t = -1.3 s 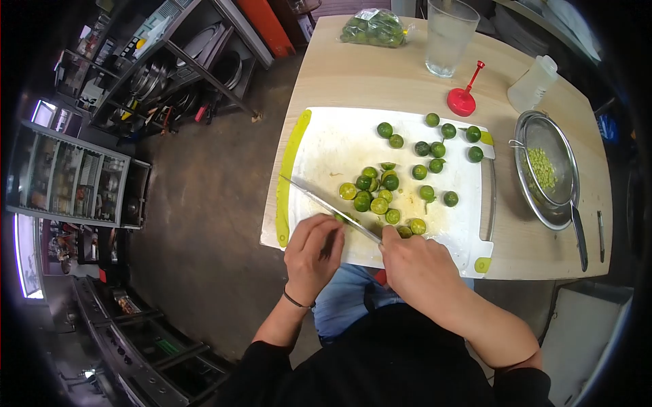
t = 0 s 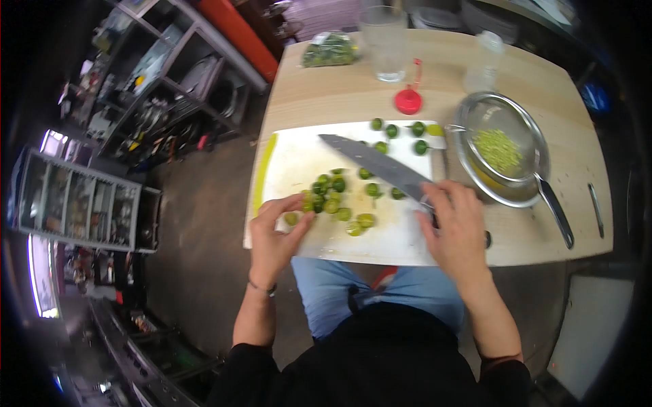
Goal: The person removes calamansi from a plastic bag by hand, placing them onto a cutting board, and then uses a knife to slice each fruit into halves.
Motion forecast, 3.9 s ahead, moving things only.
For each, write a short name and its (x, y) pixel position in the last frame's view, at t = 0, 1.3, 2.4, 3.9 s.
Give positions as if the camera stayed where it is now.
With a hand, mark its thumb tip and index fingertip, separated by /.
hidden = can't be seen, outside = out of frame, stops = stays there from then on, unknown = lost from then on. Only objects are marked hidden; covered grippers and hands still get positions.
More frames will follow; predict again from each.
chef's knife with black handle: (399, 177) (406, 184) (342, 235) (329, 223)
whole green calamansi: (377, 124) (375, 121) (241, 238) (305, 217)
left hand: (309, 213)/(301, 194) (378, 123)/(381, 113) (251, 240)/(234, 233) (306, 222)/(302, 216)
right hand: (425, 209)/(429, 182) (502, 289)/(503, 290) (360, 249)/(364, 239) (353, 240)/(357, 237)

